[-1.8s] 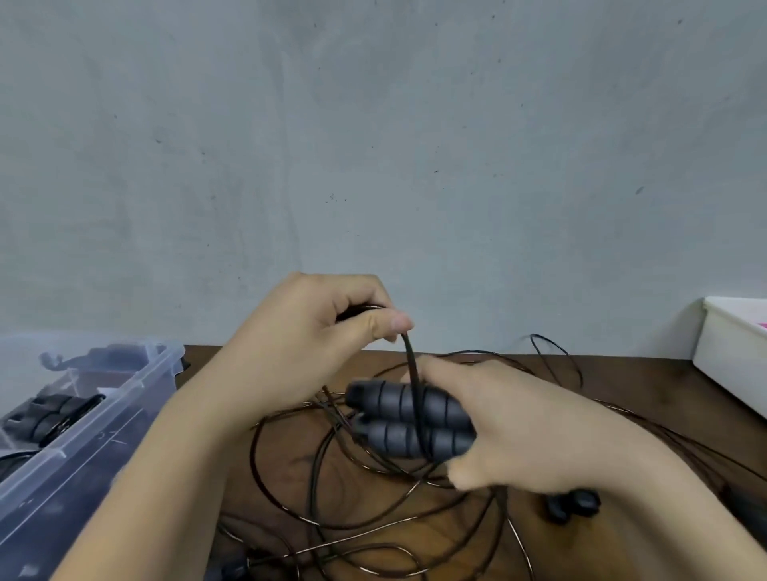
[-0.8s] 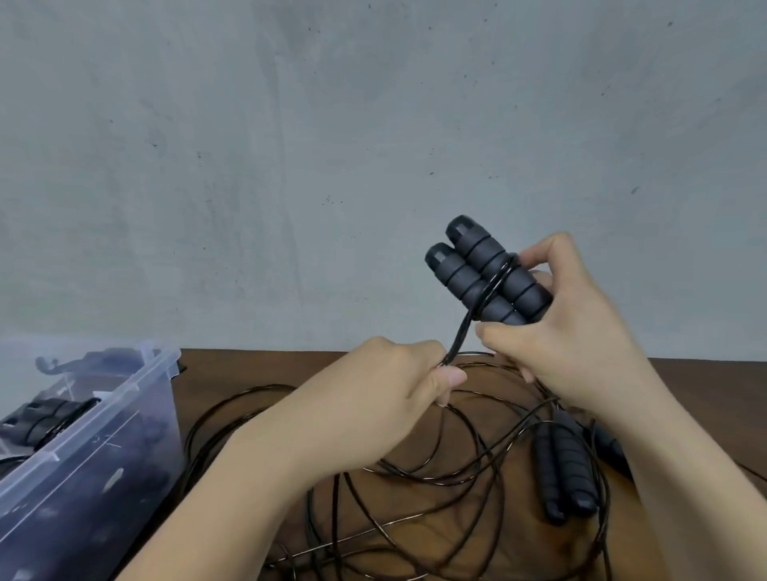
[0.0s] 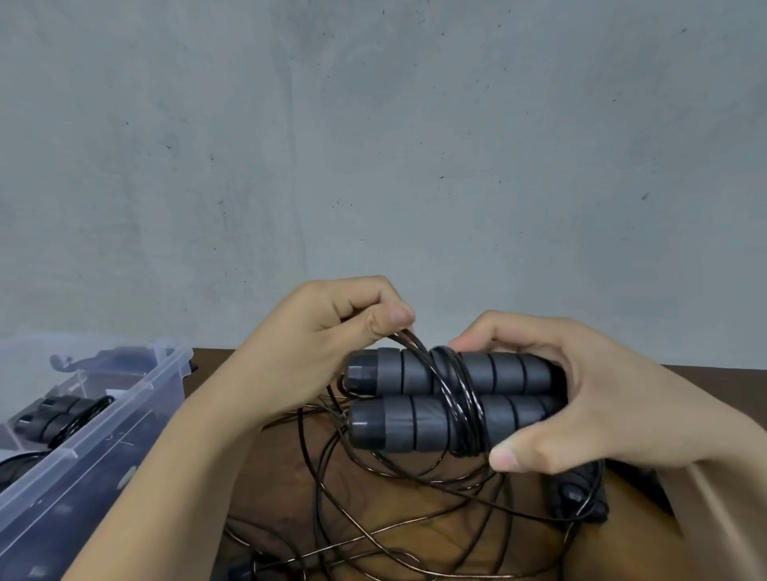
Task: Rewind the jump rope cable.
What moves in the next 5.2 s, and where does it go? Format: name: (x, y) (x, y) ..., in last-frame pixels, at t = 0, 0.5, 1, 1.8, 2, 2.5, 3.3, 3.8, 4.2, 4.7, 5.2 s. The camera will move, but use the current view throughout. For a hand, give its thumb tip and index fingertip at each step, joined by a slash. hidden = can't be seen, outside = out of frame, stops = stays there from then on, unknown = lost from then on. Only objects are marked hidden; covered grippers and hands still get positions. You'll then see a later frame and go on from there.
black jump rope with foam handles: (455, 401) (492, 264) (484, 292) (462, 350) (456, 309) (475, 272) (440, 343) (446, 327) (489, 290) (528, 232) (514, 234)
left hand: (404, 302)/(399, 342) (458, 308)/(464, 360) (452, 339)/(431, 369) (406, 349)/(402, 363) (427, 349)/(423, 398) (463, 354)/(445, 379) (402, 332)/(412, 336) (422, 331)/(432, 331) (421, 377)/(406, 248) (441, 368)/(446, 392) (385, 314)/(410, 308)
right hand: (489, 462)/(446, 371) (479, 341)/(530, 269) (489, 334)/(514, 288) (524, 421)/(496, 343) (504, 379)/(497, 317) (470, 320)/(515, 274) (444, 390)/(475, 331) (417, 362)/(478, 335) (491, 333)/(526, 302) (528, 268)/(569, 229) (512, 268)/(549, 231)

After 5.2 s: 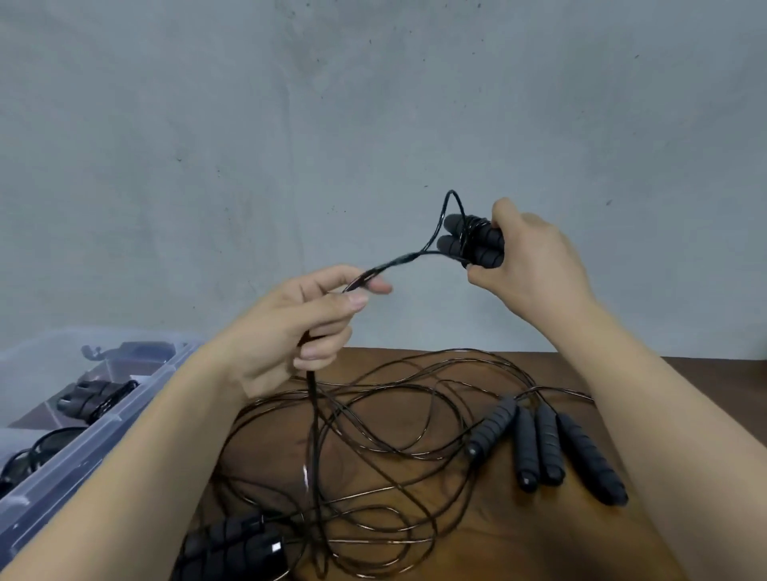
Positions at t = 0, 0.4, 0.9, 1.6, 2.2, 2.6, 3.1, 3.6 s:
black jump rope with foam handles: (472, 241) (440, 268) (447, 259) (418, 354) (419, 361) (422, 363) (426, 276) (444, 264)
left hand: (365, 304)/(386, 300) (365, 223)/(386, 230) (355, 188)/(377, 195) (362, 308)/(419, 273) (415, 304)/(424, 293) (415, 318)/(417, 334) (441, 320)/(445, 345) (418, 329)/(420, 357)
right hand: (478, 267)/(506, 237) (449, 296)/(469, 262) (458, 286)/(481, 252) (431, 366)/(440, 338) (442, 372)/(441, 343) (445, 368)/(440, 344) (443, 279)/(460, 278) (435, 281)/(475, 265)

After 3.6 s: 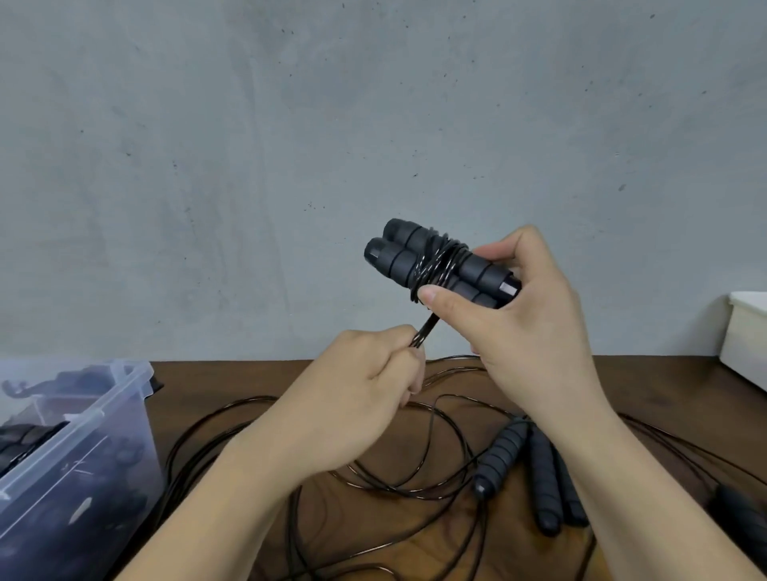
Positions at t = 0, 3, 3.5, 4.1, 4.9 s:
black jump rope with foam handles: (439, 267) (389, 314) (404, 306) (409, 289) (423, 278)
left hand: (408, 353)/(412, 391) (354, 346)/(350, 377) (385, 339)/(376, 346) (378, 297)/(363, 314) (430, 346)/(408, 381)
right hand: (428, 290)/(479, 268) (432, 281)/(413, 329) (442, 270)/(435, 329) (454, 254)/(438, 308) (467, 246)/(463, 284)

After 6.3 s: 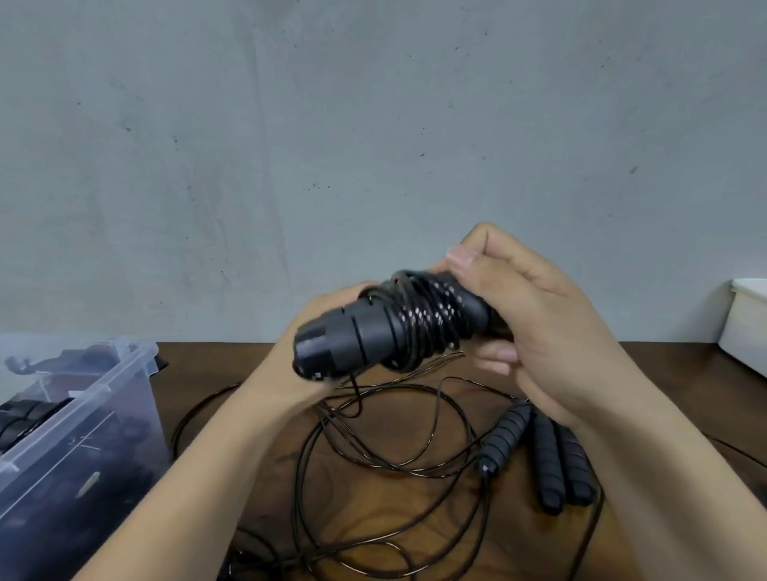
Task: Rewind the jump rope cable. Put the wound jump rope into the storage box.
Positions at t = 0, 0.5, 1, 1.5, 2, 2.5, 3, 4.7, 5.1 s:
black jump rope with foam handles: (413, 320) (466, 257) (425, 331) (441, 324) (463, 282) (347, 309) outside hidden hidden
left hand: (368, 319)/(382, 330) (465, 344)/(426, 368) (403, 329)/(393, 332) (395, 299)/(400, 298) (374, 295)/(412, 263) (329, 291)/(324, 283) outside unknown
right hand: (459, 259)/(480, 298) (519, 224)/(513, 250) (446, 297)/(455, 306) (470, 278)/(480, 293) (489, 264)/(510, 284) (408, 296)/(386, 328) outside unknown

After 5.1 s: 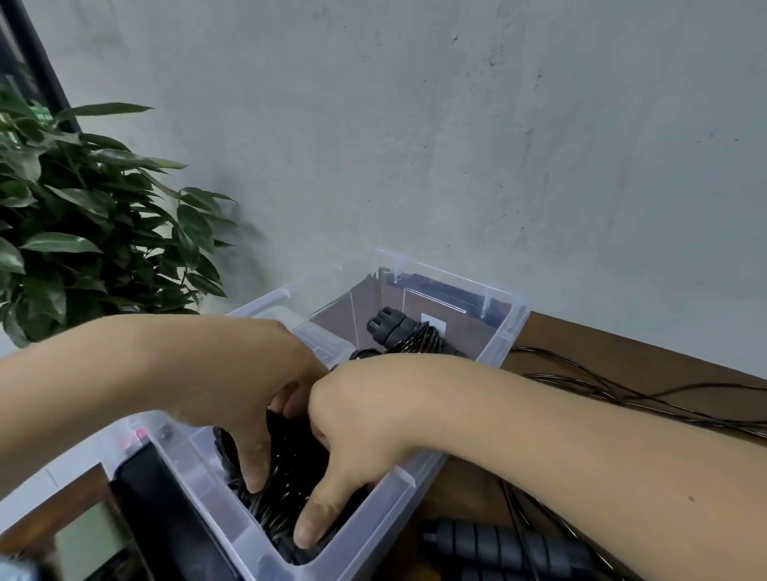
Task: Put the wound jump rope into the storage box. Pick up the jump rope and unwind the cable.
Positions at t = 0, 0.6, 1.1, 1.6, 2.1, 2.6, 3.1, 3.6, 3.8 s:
black jump rope with foam handles: (506, 553) (506, 553) (506, 553) (506, 553) (506, 553) (506, 553) (502, 549) (527, 508) (554, 480)

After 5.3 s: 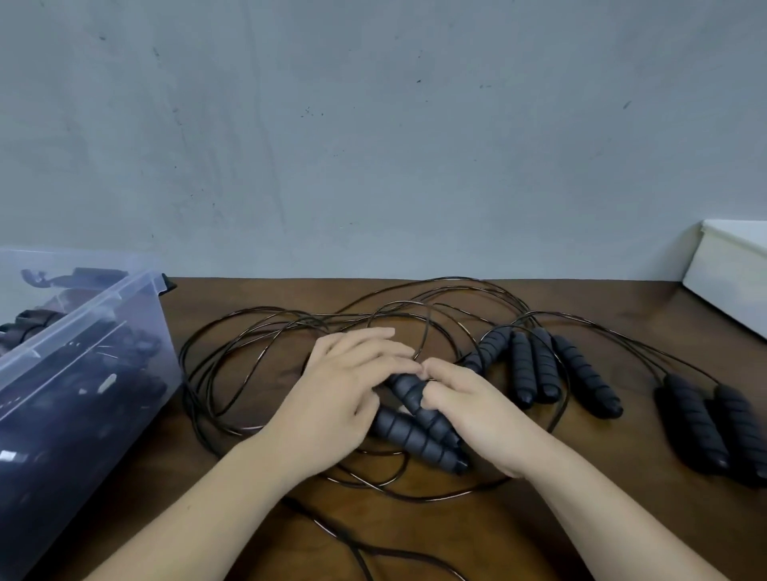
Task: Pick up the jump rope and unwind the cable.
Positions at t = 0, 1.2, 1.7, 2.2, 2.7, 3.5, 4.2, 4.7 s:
black jump rope with foam handles: (419, 419) (458, 380) (543, 340) (470, 381) (455, 392) (461, 385) (475, 377) (469, 381)
left hand: (356, 392)/(419, 360) (411, 386)/(412, 391) (364, 347)/(360, 364) (409, 383)/(403, 395) (403, 378)/(395, 387) (405, 382)/(391, 391) (397, 370)/(391, 391) (358, 353)/(342, 363)
right hand: (426, 397)/(425, 403) (413, 367)/(416, 373) (513, 298)/(503, 304) (431, 351)/(433, 373) (417, 364)/(415, 378) (422, 362)/(419, 364) (440, 334)/(426, 356) (432, 342)/(421, 344)

